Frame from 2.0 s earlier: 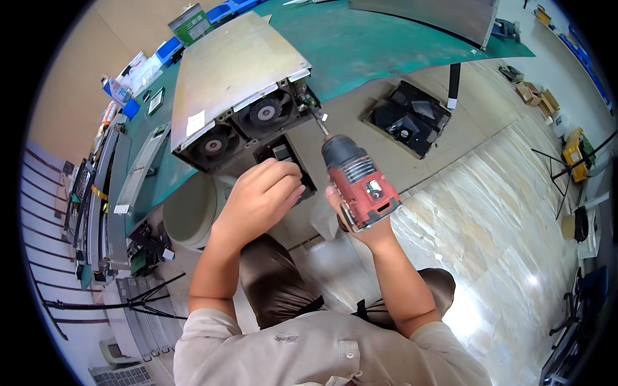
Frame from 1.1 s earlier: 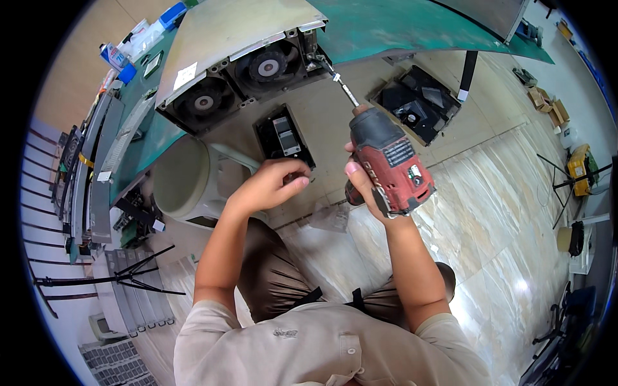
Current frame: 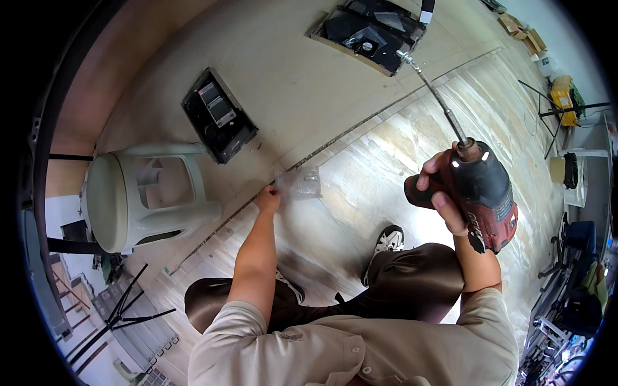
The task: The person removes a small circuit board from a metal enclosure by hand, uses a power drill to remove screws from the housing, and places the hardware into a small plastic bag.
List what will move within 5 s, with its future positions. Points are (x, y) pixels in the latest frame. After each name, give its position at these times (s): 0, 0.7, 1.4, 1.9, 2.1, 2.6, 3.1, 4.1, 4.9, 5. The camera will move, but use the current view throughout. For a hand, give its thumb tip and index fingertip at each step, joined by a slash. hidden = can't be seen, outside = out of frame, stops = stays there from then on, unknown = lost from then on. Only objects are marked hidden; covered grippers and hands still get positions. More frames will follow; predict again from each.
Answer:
red and black power drill: (478, 196) (461, 190) (412, 183) (496, 189) (450, 89) (340, 72) (162, 131) (161, 130) (224, 120) (212, 130)
small clear plastic bag: (299, 183) (317, 153) (353, 158) (292, 180) (273, 186) (282, 176) (232, 174) hidden hidden hidden
small silver screw fastener: (404, 56) (370, 92) hidden hidden hidden hidden hidden hidden hidden hidden
left hand: (282, 190)/(274, 188) (307, 147)/(307, 142) (310, 161)/(319, 157) (287, 181)/(289, 173) (281, 189)/(284, 181) (286, 181)/(288, 173) (231, 205)/(229, 182) unknown
right hand: (434, 190)/(442, 160) (419, 198)/(419, 156) (389, 207)/(388, 190) (425, 202)/(424, 141) (331, 134)/(322, 62) (270, 145)/(259, 35) (155, 207)/(161, 30) (164, 186)/(167, 21) (166, 208)/(206, 49) (153, 205)/(209, 60)

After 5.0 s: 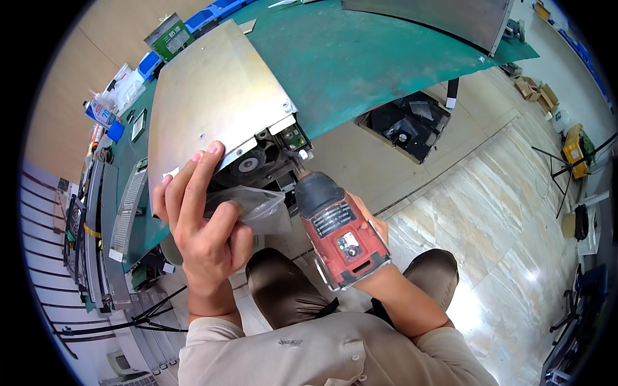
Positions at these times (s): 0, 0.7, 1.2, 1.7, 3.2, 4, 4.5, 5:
red and black power drill: (338, 228) (336, 226) (338, 229) (351, 236) (370, 216) (344, 217) (358, 225) (366, 226)
right hand: (314, 251)/(330, 192) (313, 248)/(332, 188) (314, 248)/(334, 191) (322, 257)/(343, 195) (340, 243)/(350, 185) (335, 248)/(342, 178) (339, 254)/(346, 184) (343, 258)/(353, 189)

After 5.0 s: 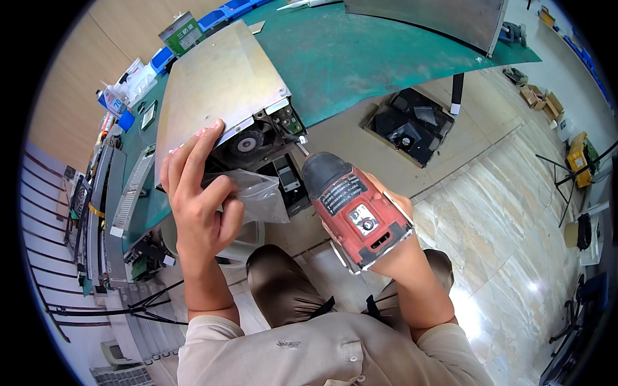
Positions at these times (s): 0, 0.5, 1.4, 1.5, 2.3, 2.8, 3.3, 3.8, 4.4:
red and black power drill: (354, 208) (346, 203) (413, 98) (403, 94) (374, 67) (384, 67) (381, 69) (386, 67) (450, 84)
small clear plastic bag: (259, 196) (260, 196) (257, 201) (258, 200) (258, 199) (259, 198) (259, 198) (260, 198) (282, 204)
right hand: (331, 240)/(342, 171) (318, 230)/(333, 166) (400, 124)/(384, 107) (394, 119)/(375, 104) (372, 91)/(358, 83) (381, 90)/(363, 80) (379, 96)/(363, 87) (386, 96)/(368, 85) (448, 112)/(423, 88)

